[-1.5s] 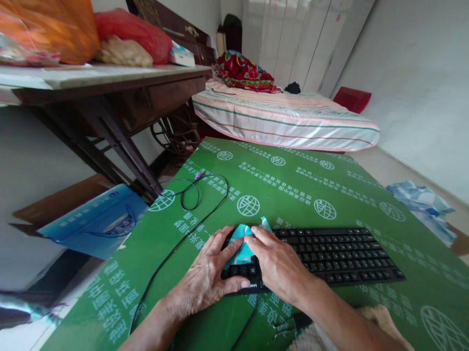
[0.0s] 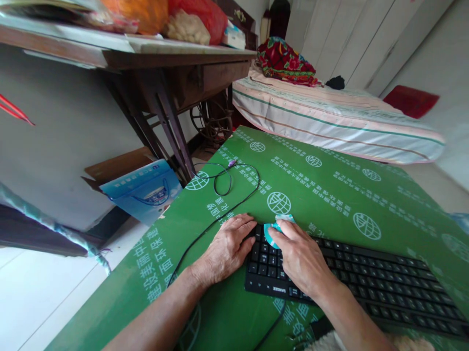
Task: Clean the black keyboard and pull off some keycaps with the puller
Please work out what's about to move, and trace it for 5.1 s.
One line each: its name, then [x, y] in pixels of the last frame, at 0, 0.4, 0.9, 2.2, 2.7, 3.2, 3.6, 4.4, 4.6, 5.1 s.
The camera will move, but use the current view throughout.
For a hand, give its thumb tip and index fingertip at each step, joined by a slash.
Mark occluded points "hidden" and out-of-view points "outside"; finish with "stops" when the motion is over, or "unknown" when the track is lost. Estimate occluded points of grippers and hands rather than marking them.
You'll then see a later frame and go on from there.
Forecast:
teal cleaning cloth: [275, 231] [269, 230] [267, 231] [279, 224] [282, 224] [290, 224] [291, 228] [294, 233] [294, 233] [297, 229]
right hand: [284, 241]/[267, 230] [282, 240]/[265, 230] [278, 240]/[260, 230] [279, 238]/[272, 231] [283, 237]/[278, 233] [289, 236]/[285, 234] [302, 240]/[287, 233] [310, 245]/[291, 239] [309, 246]/[291, 239] [308, 242]/[295, 240]

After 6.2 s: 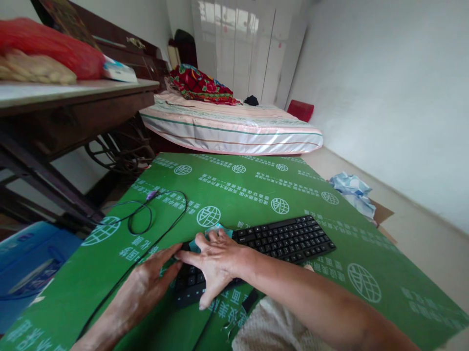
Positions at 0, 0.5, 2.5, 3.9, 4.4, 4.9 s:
black keyboard: [258, 253] [259, 237] [237, 221] [251, 241] hidden hidden
teal cleaning cloth: [209, 238] [204, 227] [296, 208] [318, 257] [266, 222] [253, 207]
left hand: [181, 262]/[182, 245] [252, 311]/[248, 296] [236, 205]/[245, 201] [254, 223]/[253, 224] unknown
right hand: [200, 314]/[178, 258] [191, 273]/[181, 221] [296, 188]/[293, 195] [302, 240]/[308, 248] [264, 219]/[260, 217] [255, 210]/[249, 207]

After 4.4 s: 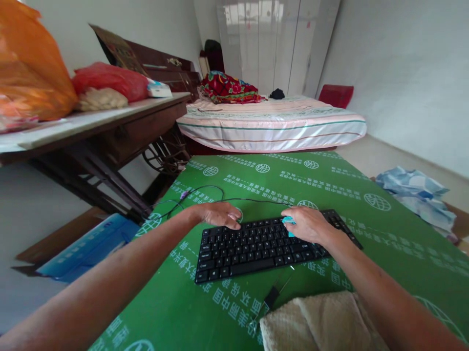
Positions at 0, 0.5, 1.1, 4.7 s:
black keyboard: hidden hidden [269, 247] [266, 233]
teal cleaning cloth: [290, 225] [275, 209] [287, 178] hidden
right hand: [287, 222]/[284, 220] [277, 213]/[271, 208] [286, 181]/[287, 176] unknown

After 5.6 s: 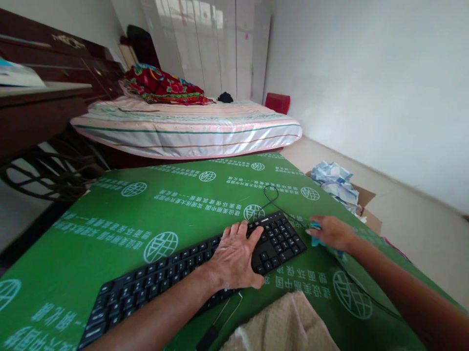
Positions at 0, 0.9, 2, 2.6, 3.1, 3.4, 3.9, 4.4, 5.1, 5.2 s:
black keyboard: [213, 267] [216, 271] [217, 284] [217, 291] [225, 295] stops
teal cleaning cloth: [321, 237] hidden [260, 243] [254, 253] [141, 296] [118, 322] [129, 312] [103, 335] [110, 326] [113, 325]
left hand: [260, 287]/[260, 228] [263, 290]/[261, 233] [265, 304]/[251, 239] [160, 322]/[161, 279] [83, 331]/[101, 309] [85, 337]/[106, 311] [90, 341]/[108, 311] stops

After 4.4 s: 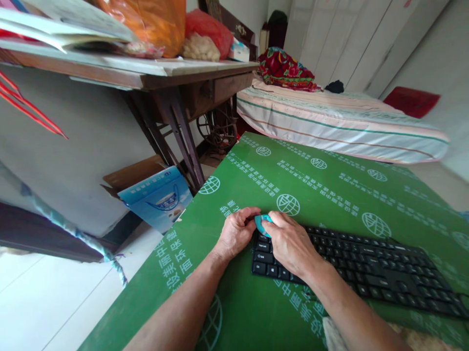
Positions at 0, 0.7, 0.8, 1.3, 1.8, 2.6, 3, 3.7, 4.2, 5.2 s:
teal cleaning cloth: [263, 224] [266, 222] [267, 223] [275, 223] [286, 217] [279, 224] [289, 220] [287, 224] [315, 222] [293, 222]
right hand: [273, 229]/[262, 226] [277, 230]/[265, 224] [280, 231]/[267, 224] [287, 232]/[273, 226] [296, 224]/[282, 214] [292, 232]/[279, 225] [300, 227]/[286, 222] [301, 232]/[291, 234] [319, 218]/[305, 213] [304, 233]/[291, 228]

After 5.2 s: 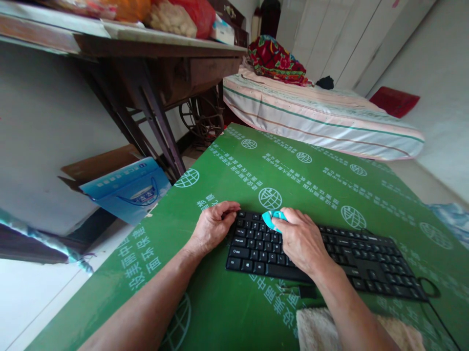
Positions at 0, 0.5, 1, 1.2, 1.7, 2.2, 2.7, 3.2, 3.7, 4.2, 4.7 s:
teal cleaning cloth: [273, 218] [290, 213] [280, 220] [281, 221] [295, 220] [291, 222] [305, 218] [298, 222] [306, 218] [305, 222] [305, 222]
right hand: [283, 229]/[271, 224] [302, 220]/[285, 216] [296, 229]/[280, 227] [295, 230]/[280, 229] [310, 227]/[292, 221] [304, 232]/[289, 226] [318, 227]/[299, 221] [313, 232]/[298, 231] [322, 228]/[303, 225] [324, 232]/[305, 232] [322, 233]/[307, 235]

